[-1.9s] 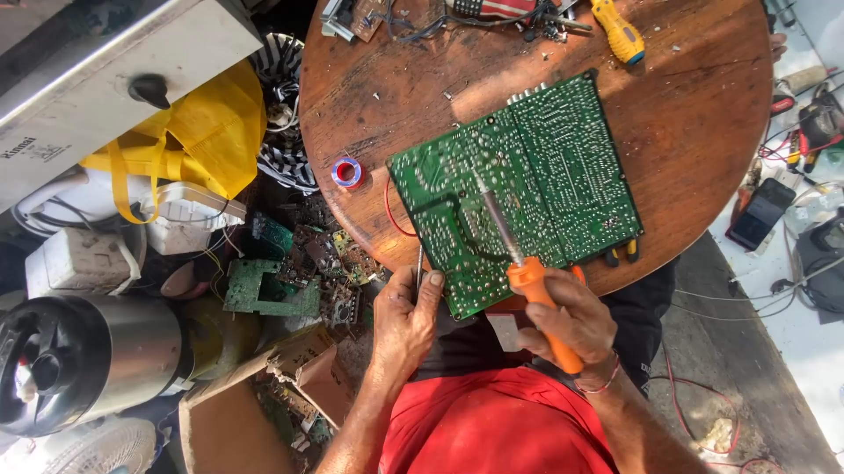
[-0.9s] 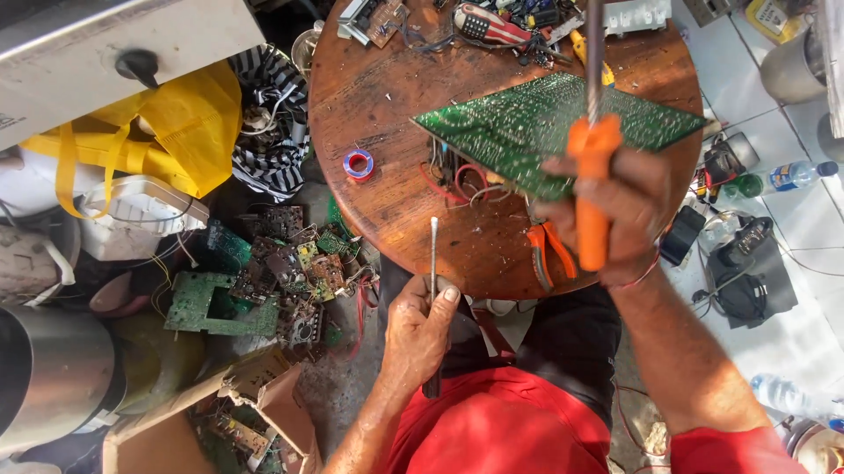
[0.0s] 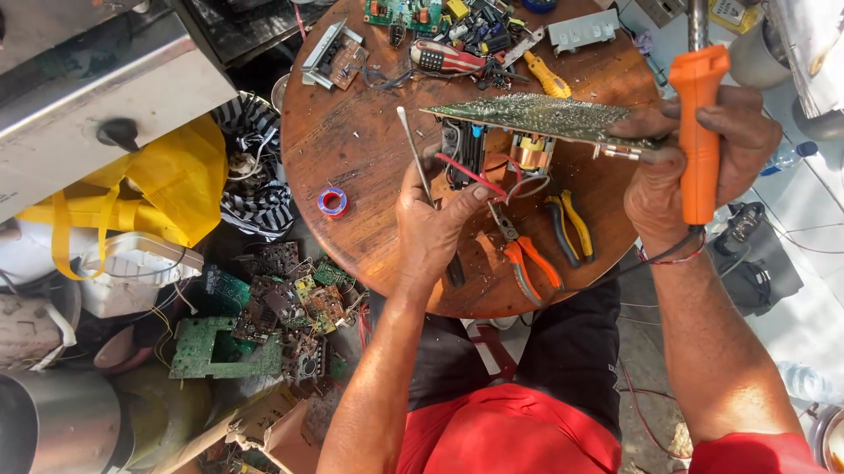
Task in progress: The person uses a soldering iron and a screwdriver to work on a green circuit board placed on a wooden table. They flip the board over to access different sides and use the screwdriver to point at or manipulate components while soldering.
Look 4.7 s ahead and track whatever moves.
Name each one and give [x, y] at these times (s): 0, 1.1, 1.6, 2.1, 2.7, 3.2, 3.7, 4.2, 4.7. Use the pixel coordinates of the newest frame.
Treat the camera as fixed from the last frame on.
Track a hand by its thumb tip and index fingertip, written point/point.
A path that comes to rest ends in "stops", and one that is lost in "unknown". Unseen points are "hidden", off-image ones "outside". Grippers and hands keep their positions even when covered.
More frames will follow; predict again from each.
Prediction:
large green and tan circuit board: [547, 121] [456, 157] [470, 158] [465, 156] [490, 182] [491, 169] [493, 199] [493, 201] [480, 187]
orange-handled soldering iron: [698, 76] [684, 154] [625, 170] [593, 173] [674, 113] [661, 89] [662, 136] [627, 164] [577, 179]
black-handled screwdriver: [427, 192] [442, 226] [496, 250] [464, 270] [475, 274] [483, 251] [478, 269] [478, 284] [435, 318]
left hand: [483, 189]/[445, 151] [519, 236]/[466, 222] [538, 254]/[501, 231] [485, 297]/[457, 257] [468, 292]/[465, 270] [465, 277]/[466, 246] [454, 300]/[462, 256] [449, 337]/[461, 277] [421, 378]/[416, 317]
right hand: [668, 156]/[709, 115] [635, 207]/[654, 181] [569, 222]/[595, 197] [544, 226]/[564, 203] [635, 165]/[667, 151] [636, 142]/[665, 122] [623, 197]/[641, 174] [582, 221]/[605, 201] [535, 230]/[560, 213]

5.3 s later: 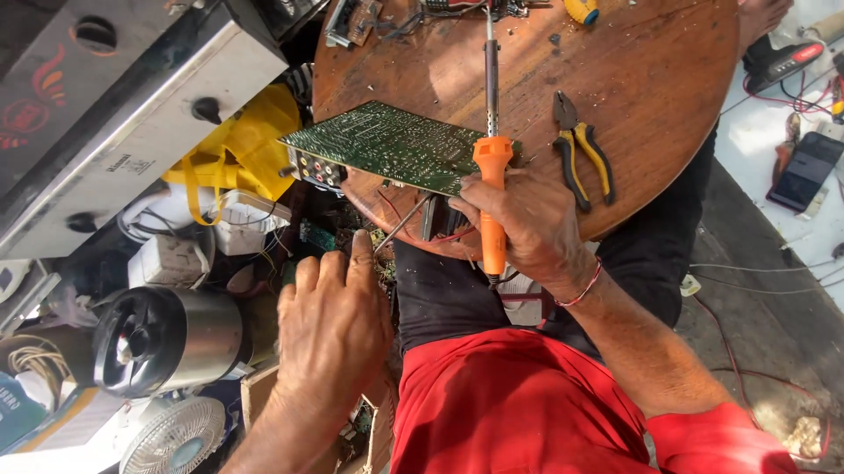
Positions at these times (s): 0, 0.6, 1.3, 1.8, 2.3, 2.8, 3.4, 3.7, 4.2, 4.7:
large green and tan circuit board: [393, 149] [387, 141] [368, 146] [364, 151] [393, 147] [401, 136] [405, 130] [404, 124] [410, 111] [424, 105]
orange-handled soldering iron: [492, 153] [487, 144] [477, 144] [460, 163] [438, 196] [434, 203] [436, 200] [439, 200] [442, 203] [407, 21]
black-handled screwdriver: [378, 249] [407, 291] [418, 284] [422, 279] [411, 289] [404, 279] [401, 270] [405, 269] [409, 268] [381, 250]
left hand: [374, 285]/[358, 232] [405, 294]/[413, 247] [412, 277]/[424, 231] [419, 267]/[426, 230] [408, 286]/[417, 257] [401, 282]/[417, 272] [398, 270]/[414, 272] [400, 273]/[417, 263] [408, 275]/[426, 262] [375, 257]/[396, 247]
right hand: [455, 200]/[466, 186] [448, 193]/[458, 183] [436, 195]/[447, 182] [424, 212]/[434, 201] [414, 231]/[415, 226] [426, 228]/[415, 234] [428, 224]/[417, 226] [423, 225]/[418, 226] [429, 226]/[417, 224] [408, 100]/[403, 58]

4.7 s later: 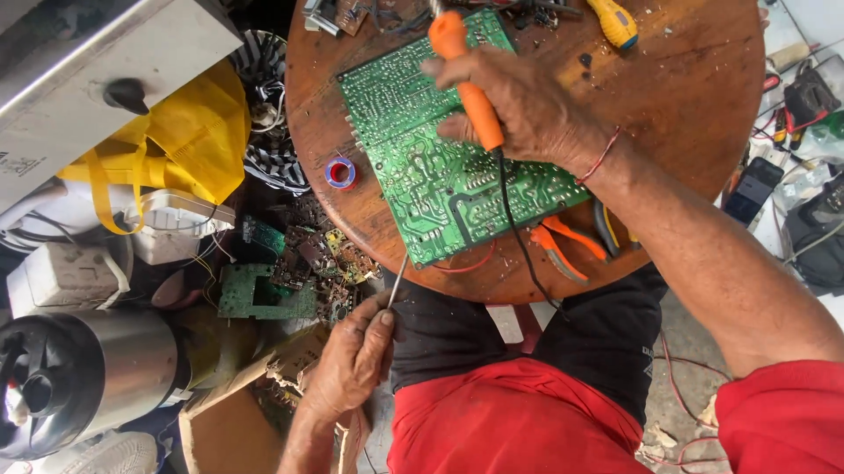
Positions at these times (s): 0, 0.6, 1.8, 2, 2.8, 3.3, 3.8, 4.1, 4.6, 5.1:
large green and tan circuit board: [459, 142] [457, 142] [470, 136] [471, 137] [480, 134] [492, 130] stops
orange-handled soldering iron: [448, 37] [442, 74] [465, 67] [467, 68] [576, 149] [541, 258] [522, 257] [523, 260] [533, 255] [523, 258]
black-handled screwdriver: [390, 303] [398, 306] [405, 278] [401, 273] [398, 273] [402, 269] stops
left hand: [387, 317]/[404, 295] [401, 317]/[408, 295] [404, 313]/[396, 278] [403, 303]/[396, 275] [389, 312]/[416, 249] [394, 307]/[421, 247] stops
right hand: [438, 134]/[438, 83] [443, 157]/[438, 114] [455, 153]/[453, 108] [457, 153]/[452, 107] [566, 233]/[570, 173] [550, 307]/[559, 268] [533, 296]/[540, 263] [536, 295]/[541, 267] [554, 285]/[551, 260] [536, 291]/[539, 267]

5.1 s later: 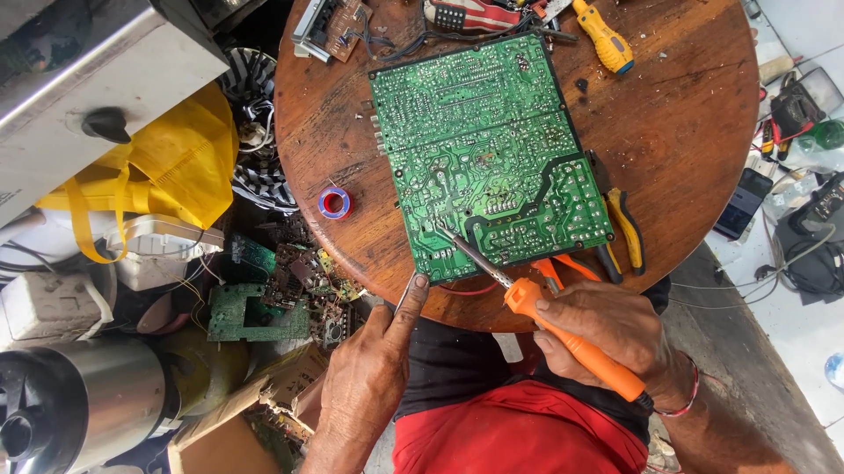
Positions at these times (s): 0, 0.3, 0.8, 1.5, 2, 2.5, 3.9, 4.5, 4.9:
large green and tan circuit board: [488, 158] [493, 154] [495, 151] [493, 153] [492, 151] [495, 150] [499, 147] [499, 148] [511, 149]
orange-handled soldering iron: [524, 296] [527, 298] [519, 299] [547, 300] [549, 288] [555, 298] [565, 290] [557, 287] [553, 309]
black-handled screwdriver: [401, 300] [403, 300] [405, 299] [407, 298] [405, 300] [408, 299] [411, 298] [412, 297] [420, 296]
left hand: [390, 343]/[420, 280] [396, 341]/[422, 278] [396, 339]/[425, 278] [398, 340]/[426, 277] [399, 339]/[425, 278] [401, 339]/[427, 277] [405, 336]/[431, 275] stops
right hand: [538, 331]/[541, 307] [538, 331]/[543, 307] [535, 327]/[534, 307] [559, 334]/[567, 314] [573, 319]/[569, 295] [580, 330]/[578, 305] [593, 319]/[589, 294] [577, 315]/[570, 290] [564, 346]/[571, 322]

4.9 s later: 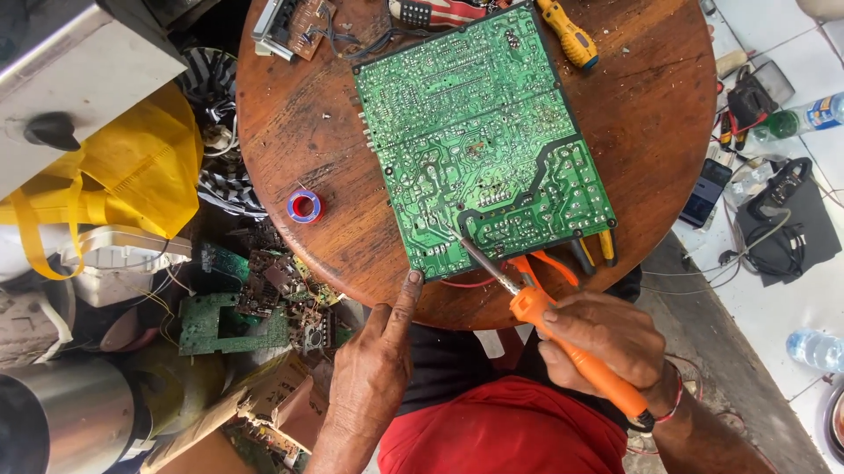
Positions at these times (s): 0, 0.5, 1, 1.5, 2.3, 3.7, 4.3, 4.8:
large green and tan circuit board: [483, 145] [481, 144] [482, 135] [471, 128] [479, 164] [473, 106] [456, 77] [505, 117]
orange-handled soldering iron: [530, 304] [582, 122] [569, 136] [569, 127] [622, 189] [613, 167] [626, 205] outside
black-handled screwdriver: [398, 298] [398, 289] [404, 284] [410, 280] [443, 354] [460, 245] [438, 243] [433, 289]
left hand: [390, 343]/[413, 277] [390, 337]/[413, 270] [390, 312]/[415, 255] [414, 301]/[408, 250] [465, 362]/[459, 294] [526, 255]/[479, 211] [535, 264]/[477, 204] [444, 304]/[434, 269]
right hand: [542, 341]/[548, 317] [543, 186]/[567, 143] [533, 193]/[559, 157] [530, 185]/[559, 151] [566, 243]/[613, 211] [576, 201]/[604, 183] [574, 244]/[612, 218] outside

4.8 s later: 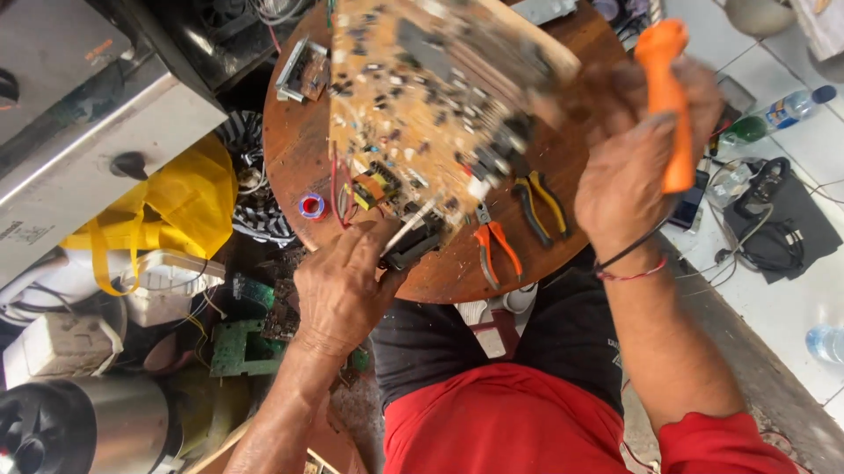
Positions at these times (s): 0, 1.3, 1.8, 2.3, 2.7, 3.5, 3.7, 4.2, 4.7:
large green and tan circuit board: [442, 112] [497, 230] [477, 228] [484, 194] [489, 185] [485, 187] [486, 176] [495, 162] [494, 169]
orange-handled soldering iron: [661, 50] [612, 172] [588, 170] [594, 145] [590, 136] [576, 94] [577, 84] [599, 70] [588, 78]
black-handled screwdriver: [398, 237] [411, 312] [396, 301] [390, 336] [371, 343] [375, 306] [368, 297] [372, 285] [378, 268]
left hand: [409, 251]/[396, 219] [393, 285]/[401, 276] [389, 281]/[387, 272] [366, 322]/[376, 325] [370, 354]/[380, 339] [381, 328]/[369, 304] [372, 324]/[362, 299] [373, 310]/[366, 281] [375, 297]/[369, 266]
right hand: [670, 117]/[677, 72] [589, 242]/[632, 197] [564, 237]/[614, 195] [573, 188]/[606, 158] [573, 176]/[601, 147] [569, 126]/[562, 83] [562, 105]/[551, 58] [567, 78]/[564, 38] [566, 84]/[559, 55]

